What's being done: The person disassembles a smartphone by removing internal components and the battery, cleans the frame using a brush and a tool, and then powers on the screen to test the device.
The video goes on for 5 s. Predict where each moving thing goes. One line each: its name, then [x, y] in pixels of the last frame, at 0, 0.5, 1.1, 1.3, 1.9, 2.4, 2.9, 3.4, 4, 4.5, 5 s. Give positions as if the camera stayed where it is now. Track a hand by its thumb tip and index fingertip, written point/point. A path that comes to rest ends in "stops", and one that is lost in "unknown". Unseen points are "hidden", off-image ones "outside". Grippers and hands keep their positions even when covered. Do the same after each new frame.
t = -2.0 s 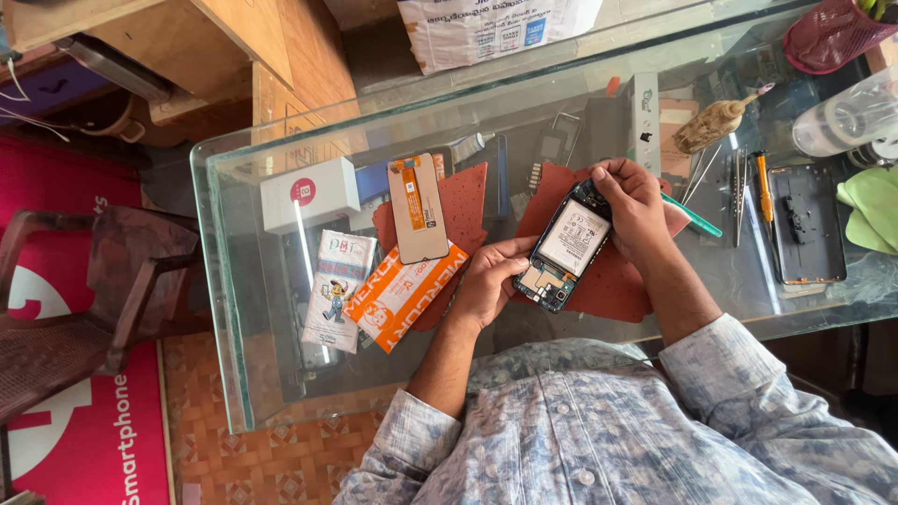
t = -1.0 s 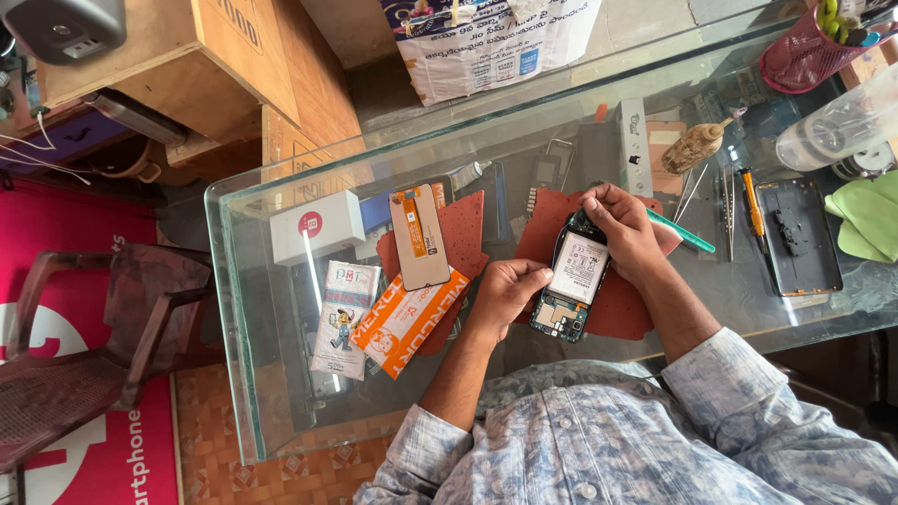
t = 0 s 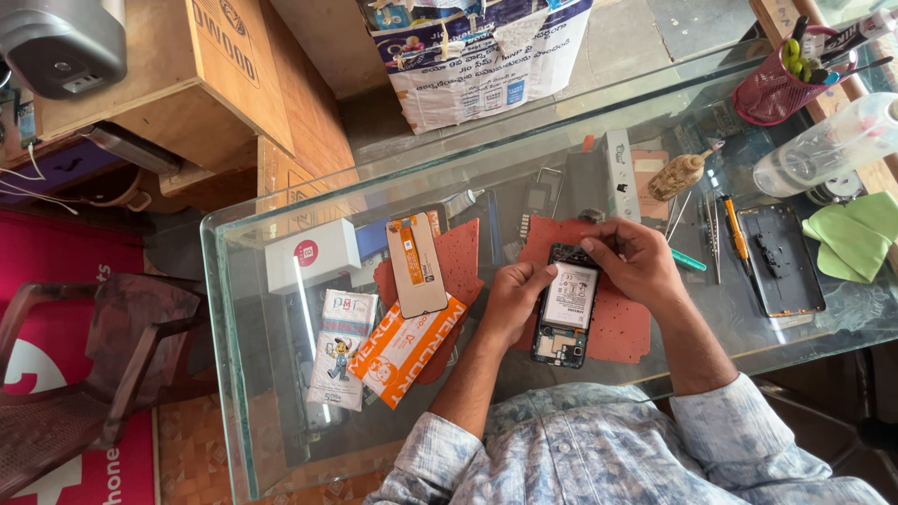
left hand: [553, 267]/[554, 287] [551, 265]/[550, 282] [544, 277]/[554, 268] [543, 272]/[551, 272] [537, 287]/[553, 270] [545, 276]/[550, 276] [543, 272]/[548, 283] [547, 274]/[553, 264] [546, 271]/[551, 271] [551, 287]/[552, 282] [551, 286]/[557, 289]
right hand: [588, 244]/[588, 240] [583, 257]/[581, 237] [574, 262]/[581, 244] [573, 265]/[579, 248] [571, 267]/[579, 249] [568, 272]/[576, 255] [572, 279]/[574, 259] [573, 284]/[572, 263] [569, 288]/[568, 258] [578, 290]/[578, 283] [576, 291]/[575, 282]

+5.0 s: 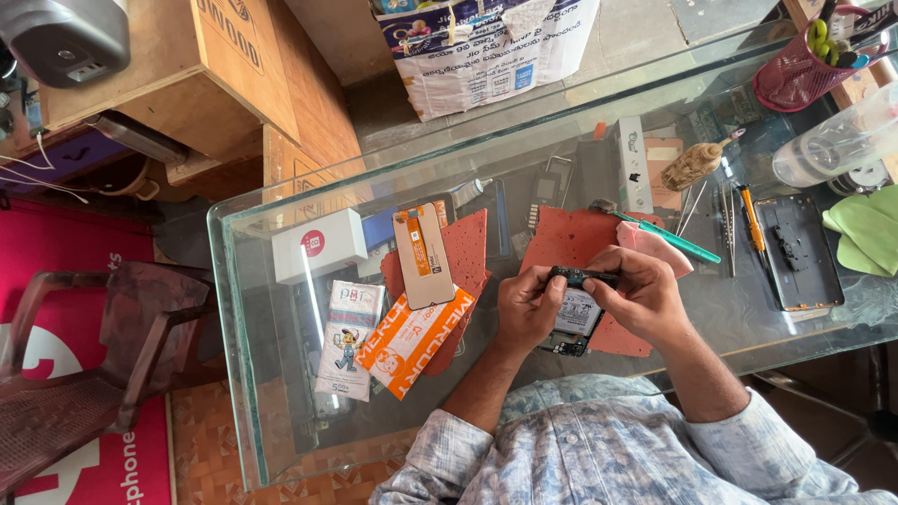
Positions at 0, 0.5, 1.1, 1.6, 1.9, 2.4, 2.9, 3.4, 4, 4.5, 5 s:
opened smartphone with exposed white battery: [575, 310] [590, 297] [602, 309] [597, 314] [595, 316] [583, 337] [581, 349] [583, 356] [595, 348] [591, 351] [590, 353]
left hand: [561, 281]/[567, 283] [532, 290]/[560, 275] [550, 322]/[567, 309] [549, 321]/[551, 325] [556, 318]/[553, 325] [562, 310]/[561, 314] [566, 305]/[564, 313] [568, 308]/[558, 328] [566, 322]/[578, 322] [570, 320]/[560, 336] [575, 319]/[563, 333]
right hand: [586, 285]/[586, 277] [633, 246]/[622, 241] [641, 250]/[628, 241] [634, 256]/[623, 238] [631, 257]/[622, 244] [607, 277]/[595, 270] [597, 295]/[589, 286] [596, 312]/[587, 302] [614, 284]/[601, 279] [608, 297]/[598, 286] [605, 309]/[597, 294]

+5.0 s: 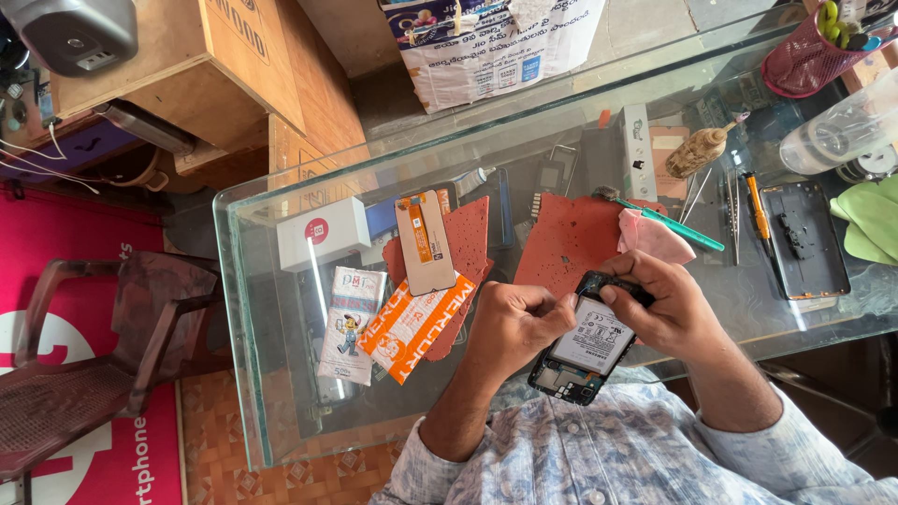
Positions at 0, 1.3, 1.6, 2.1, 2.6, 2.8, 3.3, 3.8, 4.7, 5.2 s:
opened smartphone with exposed white battery: [589, 338] [596, 356] [596, 348] [596, 353] [599, 358] [598, 358] [597, 359] [596, 360] [599, 323] [602, 317]
left hand: [574, 303]/[563, 317] [575, 312]/[566, 327] [576, 314]/[572, 313] [575, 313]/[570, 313] [572, 315]/[574, 317] [571, 315]/[574, 315] [571, 313]/[572, 317] [577, 317]/[562, 322] [600, 315]/[580, 298] [607, 318]/[588, 300]
right hand: [606, 294]/[597, 279] [608, 305]/[599, 293] [610, 308]/[602, 294] [608, 314]/[598, 301] [606, 316]/[599, 304] [607, 315]/[600, 303] [606, 313]/[599, 301] [609, 318]/[599, 305] [602, 296]/[599, 258] [603, 301]/[609, 263]

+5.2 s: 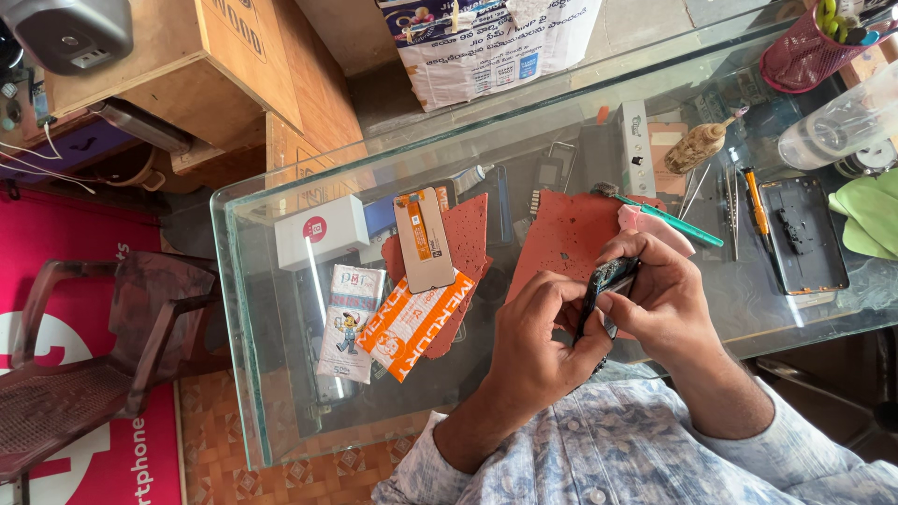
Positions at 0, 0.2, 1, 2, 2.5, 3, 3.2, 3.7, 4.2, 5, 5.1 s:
opened smartphone with exposed white battery: [602, 314] [602, 315] [600, 313] [602, 313] [604, 315] [603, 310] [602, 325] [621, 331] [621, 334] [622, 345] [625, 342]
left hand: [607, 315]/[588, 297] [607, 318]/[590, 300] [609, 319]/[593, 299] [610, 323]/[598, 298] [608, 318]/[594, 296] [609, 318]/[598, 294] [595, 301]/[587, 287] [571, 295]/[580, 283] [573, 293]/[578, 295] [559, 291]/[571, 315] [556, 297]/[585, 303]
right hand: [603, 298]/[608, 261] [603, 299]/[609, 262] [608, 299]/[613, 267] [614, 298]/[622, 273] [608, 293]/[615, 270] [613, 293]/[621, 274] [625, 281]/[616, 237] [613, 296]/[623, 241] [609, 304]/[623, 247] [615, 317]/[625, 265] [618, 307]/[626, 254]

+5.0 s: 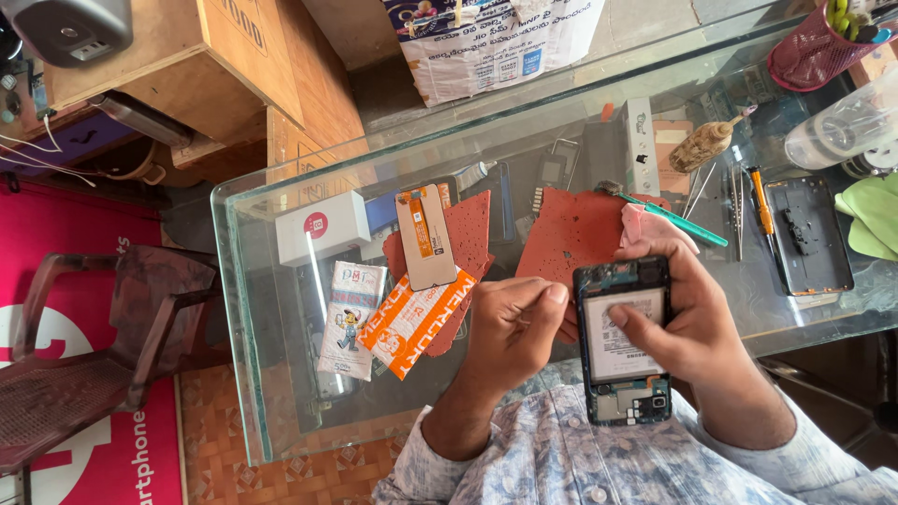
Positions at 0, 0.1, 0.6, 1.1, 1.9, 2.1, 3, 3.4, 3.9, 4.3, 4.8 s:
opened smartphone with exposed white battery: [624, 341] [627, 338] [595, 320] [586, 269] [559, 277] [553, 249] [552, 259] [563, 268] [574, 253] [584, 249] [605, 237]
orange and white Mercury packet: [417, 318] [417, 318] [417, 318] [417, 318] [417, 318] [417, 318] [417, 318] [422, 316] [442, 367] [451, 290] [490, 273]
left hand: [561, 286]/[573, 310] [559, 292]/[588, 298] [548, 268]/[558, 283] [412, 290]/[395, 289] [482, 405]/[451, 351] [500, 422]/[467, 358] [483, 367]/[440, 314] [459, 340]/[400, 284] [461, 395]/[423, 323] [467, 289]/[451, 254] [493, 276]/[506, 226]
right hand: [617, 313]/[628, 261] [620, 303]/[629, 250] [589, 280]/[594, 243] [617, 233]/[622, 215] [590, 258]/[598, 233] [594, 248]/[608, 225] [598, 250]/[605, 234] [594, 256]/[607, 237] [607, 273]/[607, 240] [597, 278]/[596, 240] [613, 269]/[625, 224]

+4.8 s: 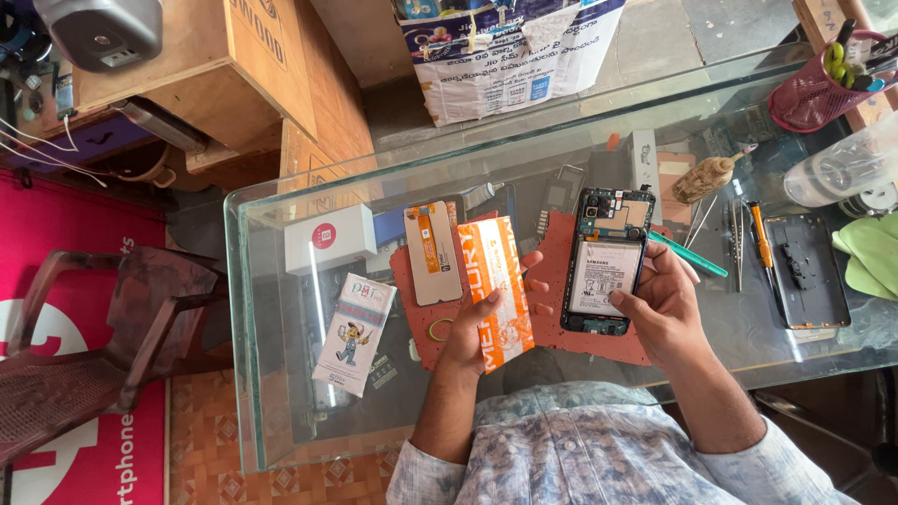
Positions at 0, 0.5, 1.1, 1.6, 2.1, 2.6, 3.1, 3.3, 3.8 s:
opened smartphone with exposed white battery: [608, 261] [613, 271] [569, 329] [557, 318] [539, 316] [559, 283] [558, 286] [556, 288] [552, 294]
orange and white Mercury packet: [495, 293] [527, 306] [529, 328] stops
left hand: [496, 295]/[511, 245] [524, 303]/[512, 302] [524, 307]/[556, 231] [528, 282]/[524, 255] [487, 287]/[528, 226] [535, 278]/[542, 244] [533, 273]/[541, 251] [540, 272]/[540, 252] [545, 274]/[537, 257]
right hand: [614, 293]/[628, 249] [621, 295]/[632, 245] [592, 324]/[566, 308] [590, 301]/[574, 301] [555, 344]/[551, 313] [579, 318]/[590, 288] [579, 320]/[588, 296] [577, 325]/[589, 297] [575, 331]/[592, 308]

